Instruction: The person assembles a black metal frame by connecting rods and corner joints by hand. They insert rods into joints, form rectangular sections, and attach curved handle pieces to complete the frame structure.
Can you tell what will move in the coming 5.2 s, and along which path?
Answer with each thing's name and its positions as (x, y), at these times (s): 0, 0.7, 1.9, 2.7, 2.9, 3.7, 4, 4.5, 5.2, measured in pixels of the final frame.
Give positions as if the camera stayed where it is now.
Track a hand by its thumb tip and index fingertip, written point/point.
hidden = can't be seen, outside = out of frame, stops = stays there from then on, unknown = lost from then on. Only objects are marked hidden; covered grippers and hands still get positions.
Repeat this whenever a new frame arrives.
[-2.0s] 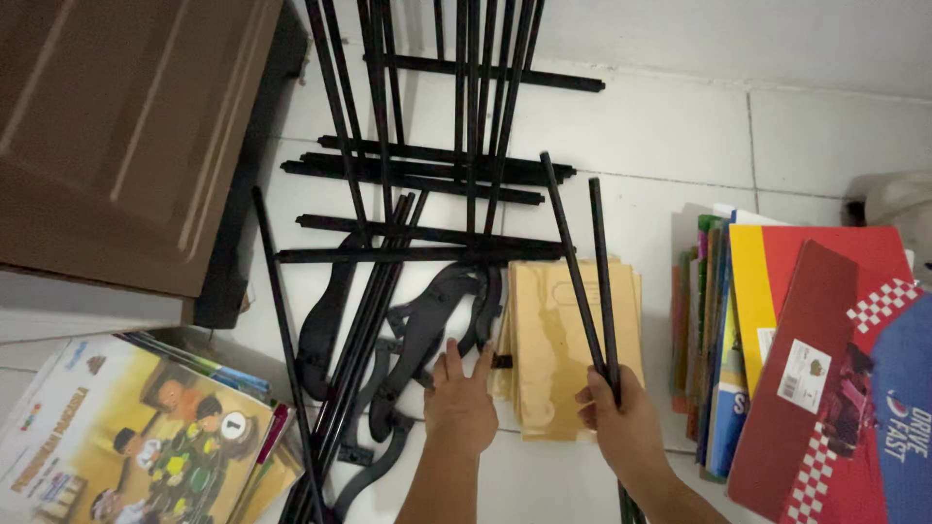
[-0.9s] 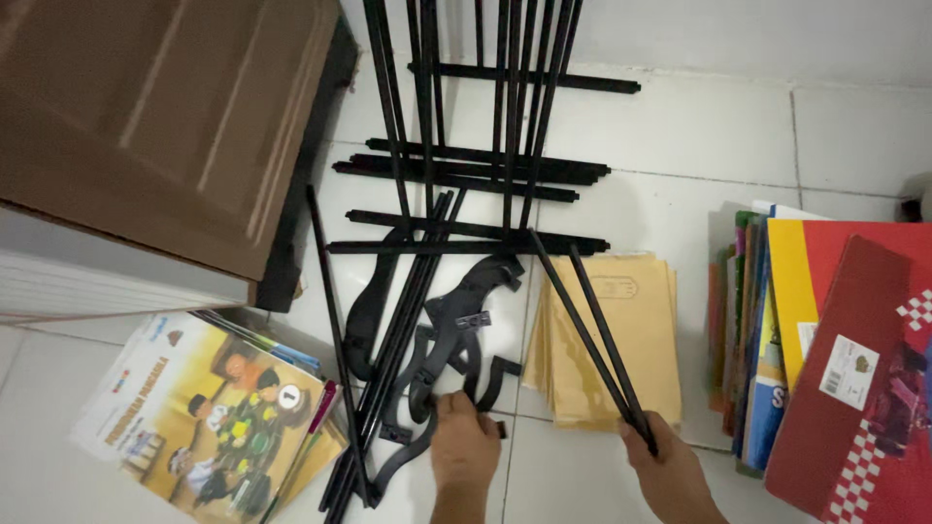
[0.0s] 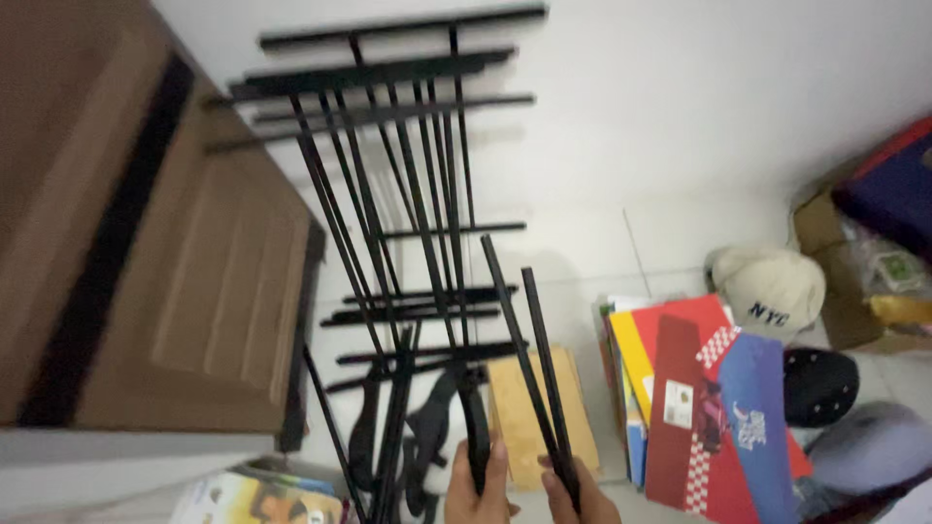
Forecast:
curved black plastic handle piece: (476, 434) (445, 366) hidden hidden hidden outside hidden hidden hidden
black metal rod: (534, 396) (488, 292) hidden hidden hidden hidden hidden hidden hidden
black metal rod: (555, 408) (514, 337) hidden hidden hidden hidden hidden hidden hidden
left hand: (496, 449)/(492, 448) (527, 404)/(491, 403) unknown
right hand: (551, 479)/(552, 464) (512, 444)/(510, 430) unknown

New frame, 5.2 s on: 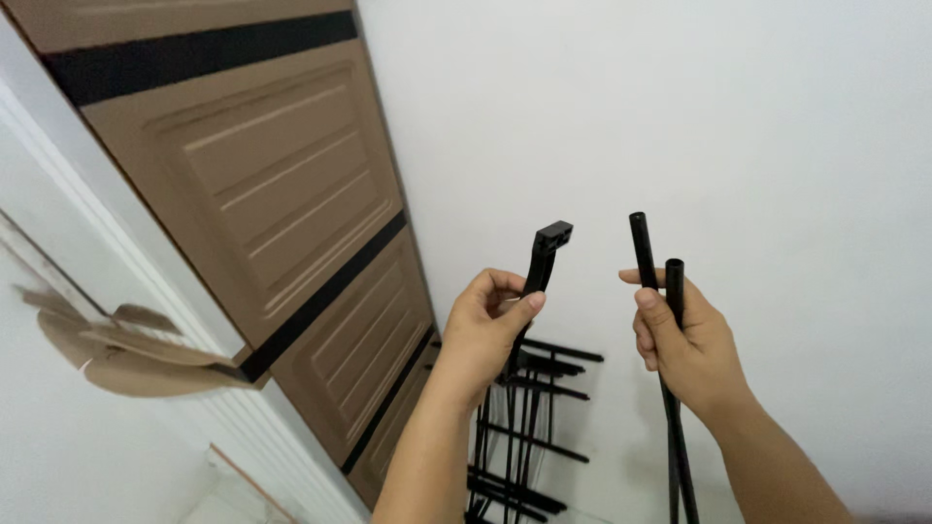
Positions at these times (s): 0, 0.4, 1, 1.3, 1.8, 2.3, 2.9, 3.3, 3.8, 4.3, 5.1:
curved black plastic handle piece: (527, 303) (498, 337) (453, 369) (457, 368) (472, 364) (480, 359) (489, 356) (498, 350) (512, 327) (510, 329) (499, 320)
black metal rod: (666, 371) (632, 394) (611, 413) (615, 424) (623, 422) (633, 417) (666, 395) (710, 365) (747, 342) (758, 328) (723, 361)
black metal rod: (674, 408) (645, 422) (623, 431) (628, 440) (636, 431) (645, 419) (684, 390) (734, 364) (770, 321) (776, 295) (716, 357)
left hand: (543, 295)/(530, 293) (515, 323)/(507, 314) (461, 328)/(449, 297) (468, 335)/(467, 301) (488, 328)/(493, 308) (492, 321)/(496, 297) (505, 315)/(513, 291) (523, 296)/(537, 289) (548, 283)/(538, 228) (540, 286)/(527, 231) (525, 299)/(514, 230)
right hand: (643, 292)/(624, 285) (600, 315)/(584, 308) (581, 332)/(571, 298) (572, 344)/(557, 317) (560, 354)/(552, 308) (543, 336)/(539, 317) (558, 330)/(547, 321) (568, 305)/(566, 304) (594, 288)/(582, 267) (593, 300)/(574, 243) (567, 274)/(569, 301)

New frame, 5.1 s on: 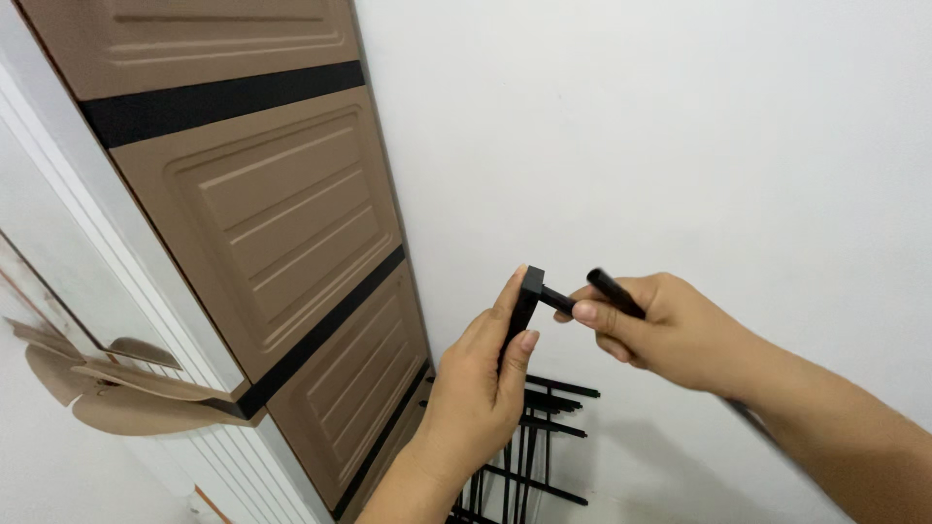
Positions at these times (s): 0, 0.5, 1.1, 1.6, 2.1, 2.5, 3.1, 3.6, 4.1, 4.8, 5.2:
curved black plastic handle piece: (508, 349) (499, 363) (480, 394) (502, 399) (490, 375) (482, 373) (473, 384) (459, 371) (458, 367) (466, 390) (456, 378)
black metal rod: (721, 386) (747, 365) (744, 369) (736, 385) (712, 399) (744, 397) (677, 411) (668, 406) (663, 418) (684, 434) (656, 440)
black metal rod: (714, 381) (762, 334) (747, 312) (746, 336) (683, 374) (755, 346) (635, 408) (703, 359) (629, 417) (663, 410) (621, 425)
left hand: (533, 329)/(520, 264) (521, 340)/(514, 286) (508, 328)/(513, 295) (490, 330)/(503, 296) (507, 340)/(494, 293) (505, 329)/(488, 285) (499, 348)/(490, 302) (481, 320)/(469, 282) (479, 320)/(471, 277) (483, 346)/(481, 307) (481, 348)/(473, 306)
right hand: (570, 305)/(572, 331) (567, 325)/(577, 313) (558, 344)/(543, 308) (563, 354)/(535, 309) (540, 315)/(542, 357) (548, 345)/(548, 321) (536, 324)/(540, 366) (541, 345)/(531, 315) (538, 314)/(522, 361) (524, 348)/(533, 363) (522, 342)/(521, 378)

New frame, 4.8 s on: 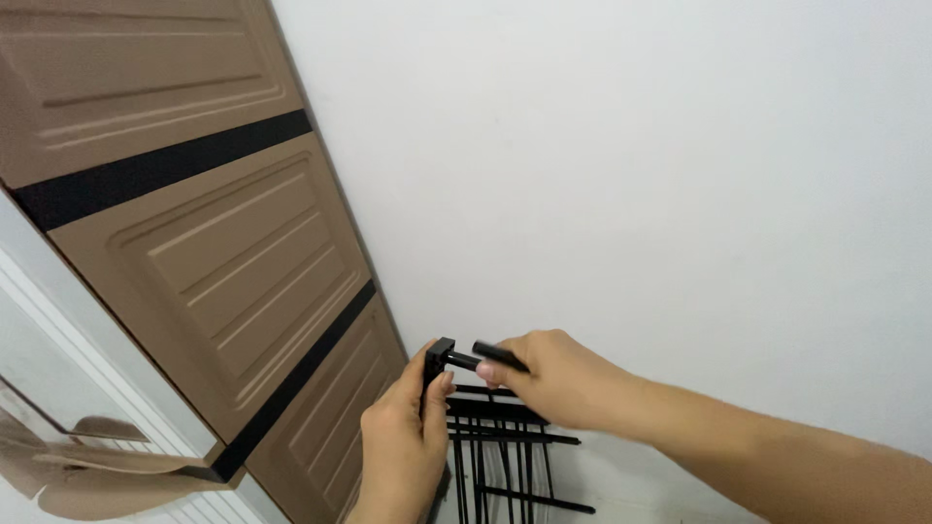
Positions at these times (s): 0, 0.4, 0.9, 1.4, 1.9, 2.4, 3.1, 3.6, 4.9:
curved black plastic handle piece: (428, 422) (421, 409) (427, 305) (407, 295) (500, 330) (404, 303) (462, 407) (471, 404) (458, 416)
black metal rod: (641, 434) (617, 443) (670, 353) (661, 380) (622, 475) (595, 452) (690, 411) (699, 390) (713, 367)
black metal rod: (619, 413) (584, 433) (691, 296) (635, 332) (571, 479) (588, 454) (697, 395) (715, 363) (729, 309)
left hand: (440, 375)/(435, 336) (442, 376)/(430, 335) (371, 324)/(420, 342) (388, 302)/(431, 298) (478, 341)/(493, 321) (417, 305)/(435, 292) (465, 380)/(457, 331) (490, 383)/(467, 311) (476, 376)/(466, 314)
right hand: (481, 371)/(494, 384) (481, 365)/(485, 400) (500, 362)/(462, 327) (470, 411)/(442, 377) (456, 382)/(490, 415) (479, 373)/(462, 397) (516, 351)/(504, 333) (524, 358)/(504, 319) (540, 362)/(505, 326)

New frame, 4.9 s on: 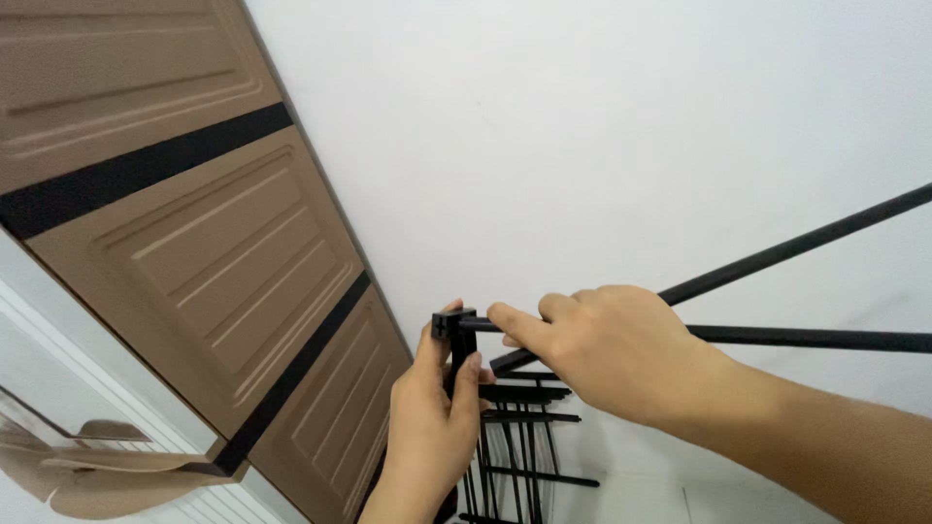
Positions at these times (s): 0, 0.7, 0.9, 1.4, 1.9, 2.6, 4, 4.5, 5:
curved black plastic handle piece: (454, 400) (443, 372) (434, 374) (413, 375) (377, 371) (339, 349) (329, 320) (328, 301) (323, 311)
black metal rod: (706, 335) (663, 366) (660, 367) (640, 393) (588, 410) (499, 408) (524, 381) (488, 338) (504, 186)
black metal rod: (721, 275) (678, 392) (695, 326) (661, 345) (573, 420) (523, 422) (515, 408) (628, 307) (500, 389)
left hand: (471, 359)/(458, 298) (461, 340)/(447, 278) (453, 331)/(440, 278) (428, 345)/(421, 283) (396, 343)/(395, 280) (362, 328)/(359, 292) (287, 388)/(337, 284) (303, 338)/(331, 286) (289, 352)/(332, 287)
right hand: (534, 341)/(496, 307) (488, 301)/(485, 335) (489, 329)/(494, 315) (507, 355)/(487, 326) (449, 331)/(446, 370) (420, 335)/(412, 330) (463, 283)/(457, 283) (542, 267)/(586, 228) (340, 423)/(340, 390)

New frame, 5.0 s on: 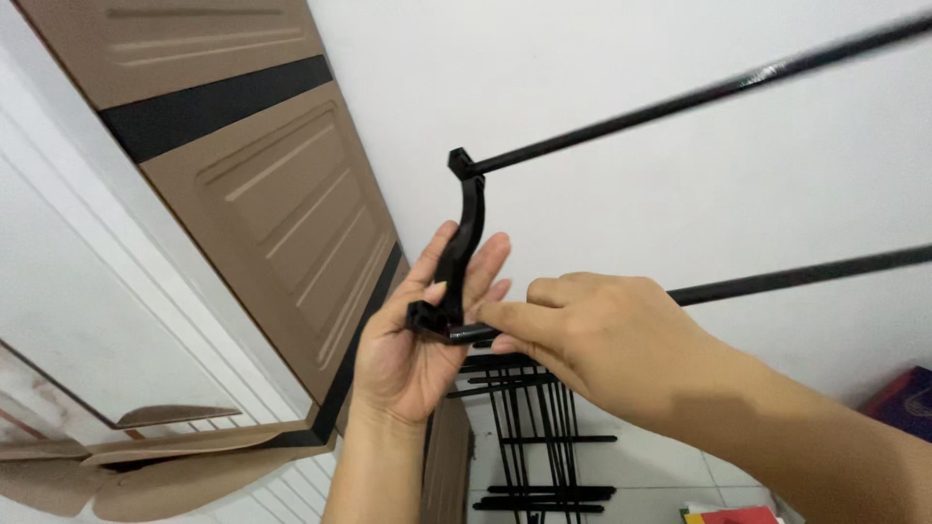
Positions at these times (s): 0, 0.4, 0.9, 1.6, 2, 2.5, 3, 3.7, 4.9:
curved black plastic handle piece: (460, 247) (471, 255) (468, 263) (452, 255) (472, 254) (438, 258) (438, 266) (474, 240) (565, 203)
black metal rod: (699, 98) (697, 164) (697, 190) (649, 219) (690, 232) (588, 215) (637, 217) (665, 205) (672, 261)
black metal rod: (706, 294) (689, 303) (704, 341) (699, 361) (673, 391) (688, 309) (690, 347) (644, 393) (615, 417)
left hand: (437, 289)/(457, 227) (441, 297)/(464, 237) (445, 308)/(456, 253) (448, 303)/(447, 235) (464, 302)/(468, 233) (449, 263)/(435, 225) (424, 242)/(465, 251) (467, 229)/(502, 211) (591, 197)/(581, 235)
right hand: (511, 353)/(497, 324) (502, 346)/(487, 305) (529, 374)/(498, 329) (476, 357)/(488, 367) (490, 342)/(503, 392) (511, 353)/(502, 322) (489, 376)/(495, 351) (488, 355)/(508, 404) (573, 330)/(557, 390)

